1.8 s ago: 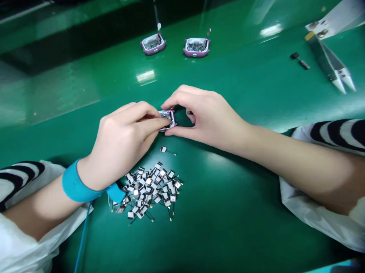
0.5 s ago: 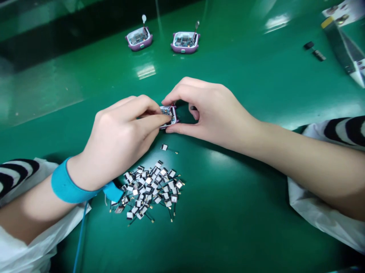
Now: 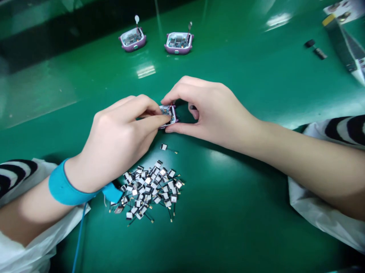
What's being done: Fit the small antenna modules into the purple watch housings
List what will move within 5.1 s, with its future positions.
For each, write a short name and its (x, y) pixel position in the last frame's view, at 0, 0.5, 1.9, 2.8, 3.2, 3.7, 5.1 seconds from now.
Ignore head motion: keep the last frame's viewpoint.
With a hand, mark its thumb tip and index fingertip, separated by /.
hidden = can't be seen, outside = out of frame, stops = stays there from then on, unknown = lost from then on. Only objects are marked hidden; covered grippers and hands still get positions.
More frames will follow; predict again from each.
thin black pry tool: hidden hidden hidden (182, 101) (211, 93) (230, 99) (177, 110)
left hand: (161, 124)/(167, 122) (162, 124)/(168, 122) (162, 127)/(169, 122) (161, 126)/(167, 124) (160, 124)/(169, 120) (159, 126)/(168, 122) (161, 124)/(162, 128)
right hand: (168, 130)/(165, 106) (168, 130)/(165, 107) (208, 98)/(190, 95) (174, 106)/(178, 105) (198, 105)/(191, 98) (232, 107)/(230, 105) (171, 115)/(170, 114)

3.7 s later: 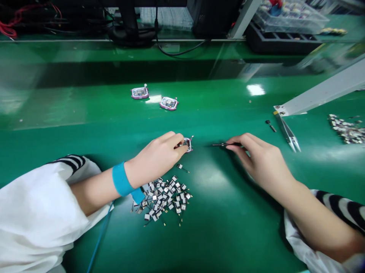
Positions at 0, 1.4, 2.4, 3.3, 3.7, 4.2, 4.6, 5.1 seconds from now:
purple watch housing: (186, 145) (187, 145) (185, 144) (169, 150) stops
purple watch housing: (168, 103) (168, 103) (168, 103) (168, 106) (217, 137) stops
purple watch housing: (139, 93) (139, 93) (139, 93) (139, 93) (103, 93) (124, 97) (185, 130) (185, 130)
thin black pry tool: (227, 144) (200, 145) (196, 145) hidden hidden hidden hidden hidden
left hand: (181, 150)/(185, 148) (183, 150)/(181, 152) (182, 147)/(182, 150) (140, 129)/(147, 122) (100, 97)/(103, 95) (133, 150)/(143, 150) (163, 171)/(167, 175) (170, 165)/(171, 165)
right hand: (228, 149)/(227, 147) (196, 147)/(194, 146) (193, 141)/(190, 143) (168, 115)/(169, 108) (162, 108)/(160, 86) (122, 102)/(126, 93) (187, 150)/(193, 145) (174, 160)/(175, 160)

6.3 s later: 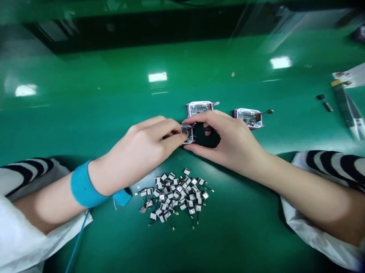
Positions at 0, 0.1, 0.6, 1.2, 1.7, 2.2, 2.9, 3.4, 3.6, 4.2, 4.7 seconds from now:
thin black pry tool: hidden hidden hidden hidden hidden hidden (222, 123) (231, 121) (210, 127) (203, 134) (200, 133)
right hand: (187, 145)/(185, 124) (188, 145)/(186, 124) (189, 144)/(186, 129) (189, 144)/(185, 129) (189, 145)/(186, 129) (190, 145)/(186, 129) (204, 135)/(197, 117) (217, 129)/(210, 118) (203, 130)/(199, 127) (198, 137)/(193, 137) (196, 137)/(186, 143)

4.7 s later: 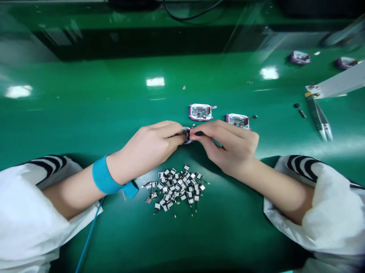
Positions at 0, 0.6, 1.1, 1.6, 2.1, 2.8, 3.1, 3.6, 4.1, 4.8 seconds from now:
purple watch housing: (185, 136) (183, 137) (177, 147) (173, 143) (177, 136) (181, 134) (178, 129) (176, 129) (176, 132) (175, 136)
left hand: (182, 141)/(181, 143) (183, 143)/(182, 143) (169, 152)/(202, 122) (174, 158)/(188, 120) (181, 152)/(185, 110) (186, 152)/(183, 110) (187, 147)/(178, 107) (190, 152)/(177, 109) (189, 153)/(175, 117) (186, 157)/(174, 117)
right hand: (195, 137)/(187, 142) (194, 136)/(189, 138) (192, 149)/(188, 145) (180, 148)/(184, 142) (185, 130)/(183, 128) (190, 124)/(178, 123) (191, 122)/(180, 122) (182, 122)/(178, 123) (182, 126)/(181, 125) (177, 125)/(184, 128)

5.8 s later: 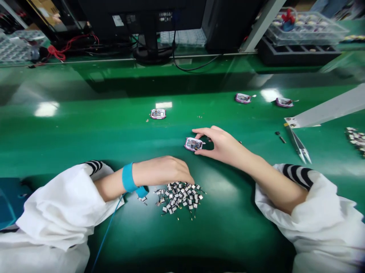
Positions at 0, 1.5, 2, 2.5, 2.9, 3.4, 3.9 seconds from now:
purple watch housing: (194, 144) (192, 154) stops
left hand: (187, 182)/(194, 190) (191, 157)/(193, 156) stops
right hand: (196, 153)/(192, 133) (195, 161)/(195, 150) stops

